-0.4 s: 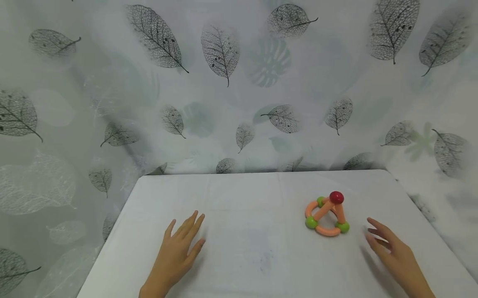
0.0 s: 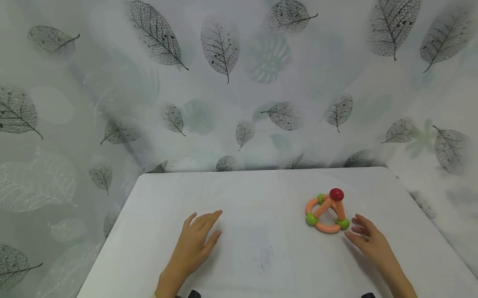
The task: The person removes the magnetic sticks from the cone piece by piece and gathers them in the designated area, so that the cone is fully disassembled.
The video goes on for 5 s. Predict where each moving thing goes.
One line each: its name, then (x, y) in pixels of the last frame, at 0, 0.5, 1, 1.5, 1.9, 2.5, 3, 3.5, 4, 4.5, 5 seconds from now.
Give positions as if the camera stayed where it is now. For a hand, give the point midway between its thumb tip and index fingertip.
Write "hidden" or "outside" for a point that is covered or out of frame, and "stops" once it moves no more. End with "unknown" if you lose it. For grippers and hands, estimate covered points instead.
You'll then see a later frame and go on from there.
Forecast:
red magnetic ball: (337, 195) (336, 194) (323, 194) (303, 200) (289, 204) (281, 206) (280, 207) (278, 211) stops
straight orange magnetic stick: (340, 210) (340, 210) (328, 210) (309, 214) (296, 217) (289, 219) (287, 218) hidden hidden hidden hidden
straight orange magnetic stick: (323, 208) (323, 207) (311, 208) (293, 216) (281, 220) (273, 222) stops
straight orange magnetic stick: (327, 197) (327, 197) (315, 197) (295, 202) hidden hidden hidden hidden hidden hidden hidden
orange ring with green balls: (326, 215) (325, 215) (314, 215) (297, 220) (285, 224) (278, 226) (277, 227) stops
left hand: (223, 222) (238, 217) (255, 214) (265, 217) (270, 222) (273, 225) (272, 227) stops
right hand: (354, 221) (345, 218) (330, 217) (313, 220) (300, 222) (293, 224) (283, 210) (273, 212) stops

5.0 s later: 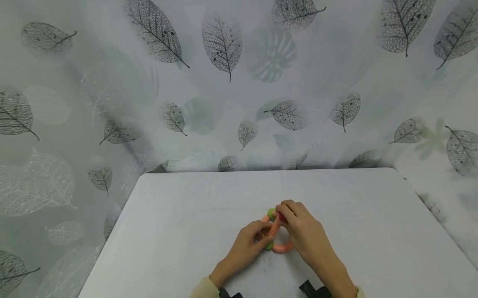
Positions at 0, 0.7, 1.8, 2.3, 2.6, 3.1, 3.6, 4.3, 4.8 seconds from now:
red magnetic ball: (283, 216) (294, 211) (308, 204) (304, 208) stops
straight orange magnetic stick: hidden hidden (281, 228) (277, 229) (277, 230) (277, 230) (270, 227) (261, 224) (260, 224)
straight orange magnetic stick: (275, 228) (275, 228) (264, 230) (261, 229) (262, 229) (261, 229) (254, 228) (245, 224) (244, 224)
straight orange magnetic stick: hidden (279, 213) (271, 216) (269, 216) (269, 216) (269, 216) (262, 213) (253, 211) (251, 209)
orange ring with green balls: (279, 233) (280, 234) (271, 236) (269, 236) (269, 236) (269, 236) (263, 234) (254, 231) (253, 230)
left hand: (276, 233) (276, 234) (265, 236) (262, 236) (260, 238) (259, 241) (253, 238) (245, 236) (244, 235)
right hand: (280, 218) (289, 213) (306, 205) (305, 208) (305, 208) (305, 207) (305, 210) (298, 210) (267, 227)

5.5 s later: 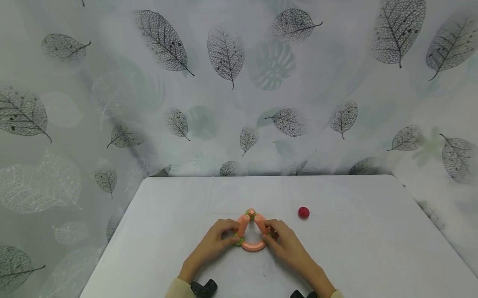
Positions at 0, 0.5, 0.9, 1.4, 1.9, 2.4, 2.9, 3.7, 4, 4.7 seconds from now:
straight orange magnetic stick: (261, 225) (267, 227) (267, 229) (266, 229) (268, 232) (265, 229) (277, 221) (313, 200) (318, 201) (319, 208)
right hand: (264, 233) (269, 236) (268, 237) (267, 236) (268, 233) (267, 233) (278, 225) (319, 208) (324, 209) (327, 215)

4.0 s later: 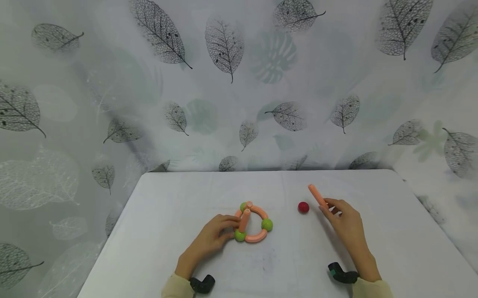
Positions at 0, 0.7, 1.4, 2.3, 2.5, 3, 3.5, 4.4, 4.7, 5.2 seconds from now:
straight orange magnetic stick: (244, 220) (247, 223) (253, 223) (259, 223) (259, 223) (261, 224) stops
straight orange magnetic stick: (248, 205) (244, 207) (244, 210) (246, 212) (247, 213) (248, 213) (248, 213) (248, 215) (248, 219) (250, 220)
left hand: (239, 232) (243, 237) (250, 241) (256, 241) (257, 241) (260, 241) (254, 235) (245, 222) (245, 226) (246, 229)
right hand: (325, 205) (327, 211) (326, 211) (324, 212) (325, 211) (320, 204) (298, 213) (267, 230) (265, 234) (265, 236)

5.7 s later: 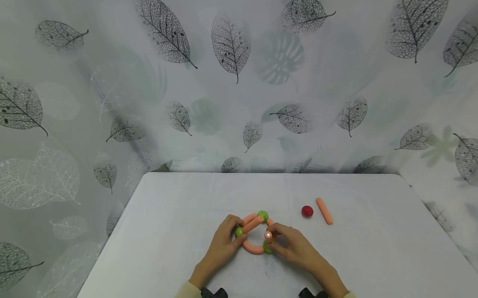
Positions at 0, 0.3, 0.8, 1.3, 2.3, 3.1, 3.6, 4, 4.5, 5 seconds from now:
straight orange magnetic stick: (268, 237) (271, 240) (281, 211) (288, 213) stops
straight orange magnetic stick: (252, 223) (251, 224) (250, 224) (250, 224) (252, 228) (257, 240) (257, 241) (256, 243) (255, 244) (258, 238)
orange ring with green balls: (258, 233) (257, 234) (257, 233) (257, 233) (258, 237) (259, 242) (260, 242) (261, 243) (260, 243) (256, 244)
left hand: (248, 231) (247, 231) (246, 231) (246, 231) (247, 235) (250, 242) (251, 243) (251, 243) (251, 244) (247, 245)
right hand: (270, 242) (271, 240) (286, 224) (296, 224) (296, 224) (266, 236) (262, 242) (262, 244) (260, 246) (261, 239)

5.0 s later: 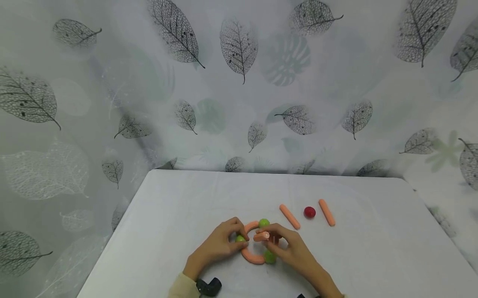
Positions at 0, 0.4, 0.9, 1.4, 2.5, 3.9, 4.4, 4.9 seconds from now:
straight orange magnetic stick: (261, 237) (271, 226) (267, 221) (263, 217) stops
orange ring with green balls: (258, 243) (249, 243) (240, 242) (234, 241) (231, 246) (235, 259) stops
left hand: (250, 243) (241, 240) (232, 235) (226, 230) (229, 232) (239, 240) stops
right hand: (264, 238) (272, 223) (269, 218) (265, 215) (260, 220) (242, 244) stops

